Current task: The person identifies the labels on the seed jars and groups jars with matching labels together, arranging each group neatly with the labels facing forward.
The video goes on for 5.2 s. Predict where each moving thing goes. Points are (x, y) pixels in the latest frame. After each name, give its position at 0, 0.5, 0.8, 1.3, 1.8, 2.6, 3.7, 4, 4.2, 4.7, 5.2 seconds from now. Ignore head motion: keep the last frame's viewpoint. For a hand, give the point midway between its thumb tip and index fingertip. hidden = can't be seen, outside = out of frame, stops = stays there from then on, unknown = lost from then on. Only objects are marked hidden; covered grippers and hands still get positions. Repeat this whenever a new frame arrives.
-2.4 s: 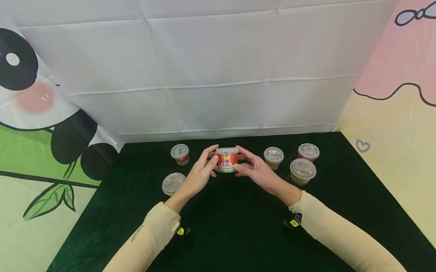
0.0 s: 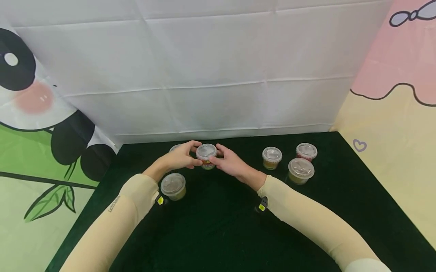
left hand: (197, 153) (192, 152) (192, 152) (192, 151) (192, 150) (192, 152) (192, 154) (193, 153) (194, 152) (241, 159) (289, 170)
right hand: (208, 151) (199, 152) (199, 151) (198, 152) (198, 150) (199, 149) (199, 150) (202, 149) (210, 149) (265, 155) (310, 163)

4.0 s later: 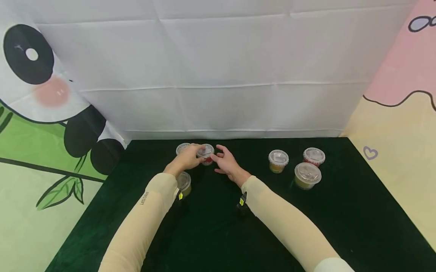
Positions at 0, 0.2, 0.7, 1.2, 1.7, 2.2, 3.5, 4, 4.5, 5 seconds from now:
wide seed jar with pale yellow label: (307, 176) (307, 176) (307, 176) (307, 176) (310, 174) (309, 175) (307, 175) (303, 171) (290, 160) (270, 150)
left hand: (199, 152) (200, 151) (246, 161) (295, 174) (300, 176) (300, 176) (298, 178) (293, 172) (280, 159) (258, 149)
right hand: (209, 149) (216, 149) (271, 158) (317, 168) (312, 169) (308, 171) (307, 174) (302, 169) (291, 158) (273, 149)

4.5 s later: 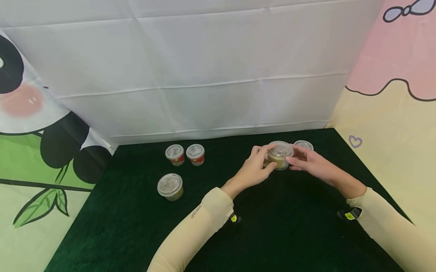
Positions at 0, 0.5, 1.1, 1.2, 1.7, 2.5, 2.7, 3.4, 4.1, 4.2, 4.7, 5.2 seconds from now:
wide seed jar with pale yellow label: (279, 155) (259, 146) (238, 148) (234, 149) (232, 152) (234, 156) (235, 158) (235, 153) (239, 156) (238, 157) (236, 154) (233, 156)
left hand: (269, 154) (247, 146) (224, 144) (219, 143) (216, 147) (222, 151) (225, 154) (220, 148) (225, 153) (225, 153) (219, 151) (221, 153)
right hand: (280, 152) (262, 145) (246, 148) (243, 150) (238, 153) (236, 157) (235, 157) (239, 150) (237, 153) (238, 152) (238, 147) (235, 152)

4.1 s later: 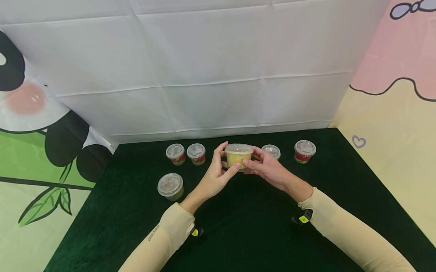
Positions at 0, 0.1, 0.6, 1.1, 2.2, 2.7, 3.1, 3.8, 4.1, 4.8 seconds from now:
wide seed jar with pale yellow label: (239, 157) (239, 158) (237, 155) (234, 157) (232, 159) (230, 160) (230, 161) (217, 168) (210, 174) (198, 181)
left hand: (226, 153) (225, 153) (219, 151) (222, 153) (216, 152) (214, 153) (213, 154) (201, 164) (195, 171) (185, 180)
right hand: (238, 153) (239, 152) (239, 147) (236, 152) (236, 151) (235, 152) (234, 153) (220, 160) (211, 165) (197, 176)

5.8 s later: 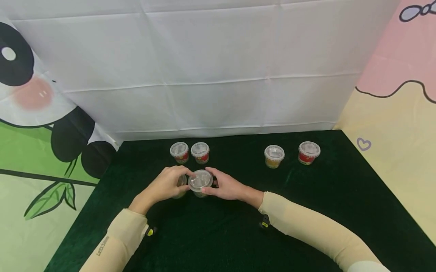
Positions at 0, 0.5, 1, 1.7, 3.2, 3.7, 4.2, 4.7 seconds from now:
left hand: (187, 182) (186, 184) (187, 184) (202, 182) (263, 151) (265, 155) (262, 157) (261, 157)
right hand: (199, 177) (198, 180) (199, 180) (209, 170) (270, 146) stops

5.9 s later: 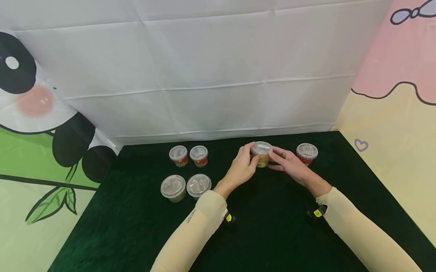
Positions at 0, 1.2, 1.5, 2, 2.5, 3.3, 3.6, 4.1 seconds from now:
small seed jar with orange-yellow label: (262, 154) (234, 160) (233, 161) (234, 162) stops
left hand: (250, 149) (222, 150) (221, 152) (221, 154) (222, 155) (227, 157) (228, 159) (223, 154)
right hand: (262, 148) (241, 159) (239, 161) (238, 162) (238, 163) (237, 164) (236, 163) (241, 159)

